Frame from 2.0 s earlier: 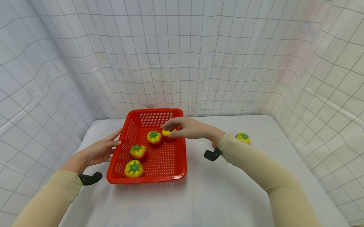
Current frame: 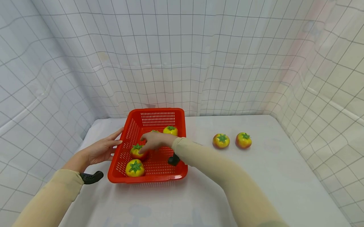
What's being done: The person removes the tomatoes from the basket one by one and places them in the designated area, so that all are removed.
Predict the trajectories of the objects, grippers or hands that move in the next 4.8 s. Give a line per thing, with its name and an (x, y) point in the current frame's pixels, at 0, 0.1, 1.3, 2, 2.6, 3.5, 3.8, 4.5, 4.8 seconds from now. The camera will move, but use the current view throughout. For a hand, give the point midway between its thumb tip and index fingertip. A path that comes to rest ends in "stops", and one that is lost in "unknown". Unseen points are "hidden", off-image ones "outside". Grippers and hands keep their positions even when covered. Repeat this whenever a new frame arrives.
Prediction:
yellow-red tomato: (139, 153) (139, 153) (139, 152) (139, 152) (140, 150) (145, 144) (149, 142) (161, 135) (167, 134)
right hand: (134, 147) (134, 147) (134, 151) (134, 151) (134, 148) (140, 145) (144, 143) (156, 136) (161, 134)

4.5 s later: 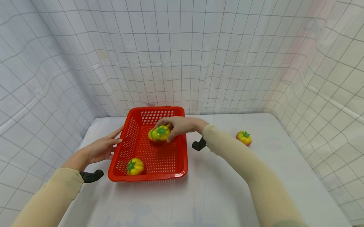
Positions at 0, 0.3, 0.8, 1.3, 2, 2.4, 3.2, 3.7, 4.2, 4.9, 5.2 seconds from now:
yellow-red tomato: (161, 134) (167, 132) (177, 131) (191, 128) (210, 121) (222, 120) (241, 120) (249, 122) (257, 123) (262, 129) (263, 132)
right hand: (156, 135) (161, 133) (171, 131) (186, 129) (204, 121) (216, 120) (234, 121) (243, 123) (251, 124) (257, 129) (256, 132)

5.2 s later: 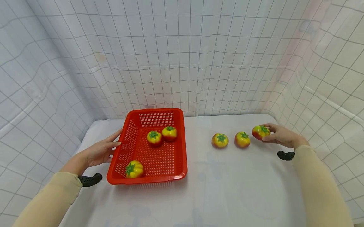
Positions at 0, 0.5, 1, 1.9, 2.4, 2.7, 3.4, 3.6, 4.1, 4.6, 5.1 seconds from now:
right hand: (255, 133) (255, 136) (255, 137) (255, 138) (255, 137) (256, 136) (261, 125) (258, 122) (237, 122) (215, 126) (199, 131)

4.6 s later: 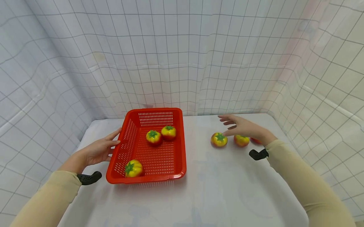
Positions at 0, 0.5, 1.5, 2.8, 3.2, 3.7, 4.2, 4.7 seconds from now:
right hand: (214, 126) (198, 130) (165, 136) (139, 146) (135, 148) (131, 151) (132, 159) (130, 167)

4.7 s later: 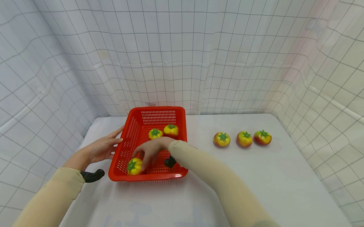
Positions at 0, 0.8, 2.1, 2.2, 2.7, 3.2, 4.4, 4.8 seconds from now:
yellow-red tomato: (136, 166) (135, 167) (141, 158) (142, 156) (151, 144) (167, 136) (201, 137) (208, 141)
right hand: (132, 164) (129, 167) (134, 157) (136, 155) (145, 144) (160, 136) (195, 136) (203, 140)

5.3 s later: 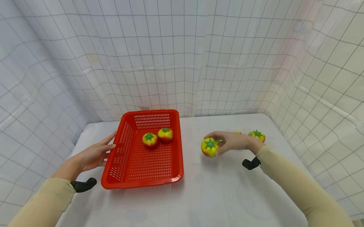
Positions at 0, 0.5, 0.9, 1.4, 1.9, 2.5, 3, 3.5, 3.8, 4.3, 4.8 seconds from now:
yellow-red tomato: (210, 148) (216, 155) (218, 161) (219, 162) stops
right hand: (205, 147) (210, 154) (213, 159) (214, 161) (215, 161) (215, 161) (216, 160) (217, 160) (220, 160) (228, 156) (220, 143)

